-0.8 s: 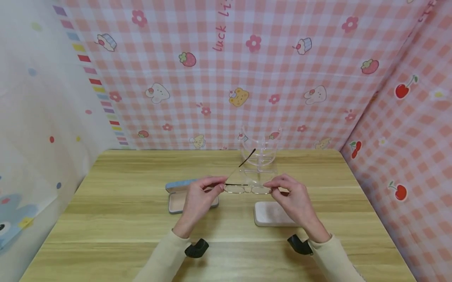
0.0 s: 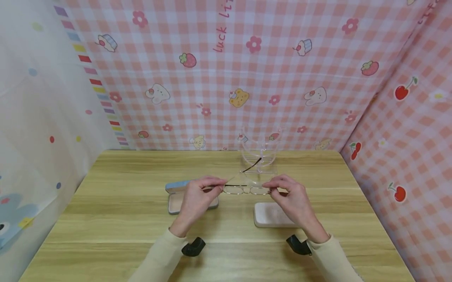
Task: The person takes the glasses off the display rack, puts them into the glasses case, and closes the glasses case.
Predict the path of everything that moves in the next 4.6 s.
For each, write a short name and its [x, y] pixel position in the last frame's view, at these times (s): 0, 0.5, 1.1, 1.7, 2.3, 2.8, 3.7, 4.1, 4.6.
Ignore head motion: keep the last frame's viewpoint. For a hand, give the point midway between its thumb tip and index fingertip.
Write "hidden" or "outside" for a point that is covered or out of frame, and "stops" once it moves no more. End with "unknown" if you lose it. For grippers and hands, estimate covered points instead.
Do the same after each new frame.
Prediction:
thin metal-framed glasses: [246, 189] [246, 189] [245, 190] [245, 191] [243, 192] [238, 193] [227, 195] [222, 195] [214, 198]
right hand: [265, 187] [264, 186] [264, 186] [264, 187] [261, 188] [257, 189] [246, 189] [241, 190] [234, 192]

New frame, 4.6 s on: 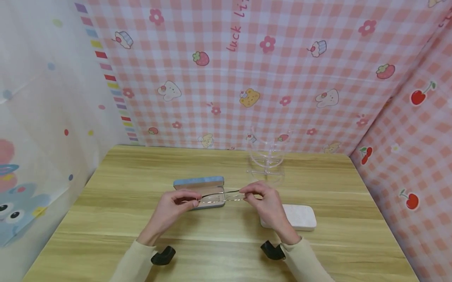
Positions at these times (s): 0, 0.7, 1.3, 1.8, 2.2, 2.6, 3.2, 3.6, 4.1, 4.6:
thin metal-framed glasses: [222, 197] [211, 197] [204, 200] [200, 198] stops
left hand: [200, 197] [189, 196] [183, 194] [181, 193] [182, 193] [182, 192] [182, 194] [181, 193] [172, 185] [176, 177]
right hand: [242, 191] [231, 193] [224, 194] [220, 191] [219, 191] [219, 191] [218, 192] [219, 191] [228, 179] [219, 174]

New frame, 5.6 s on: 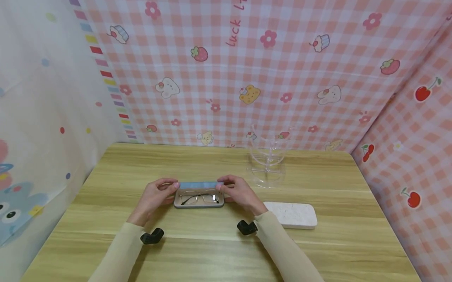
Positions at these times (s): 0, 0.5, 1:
left hand: [180, 180] [179, 188] [180, 190]
right hand: [216, 182] [216, 189] [216, 193]

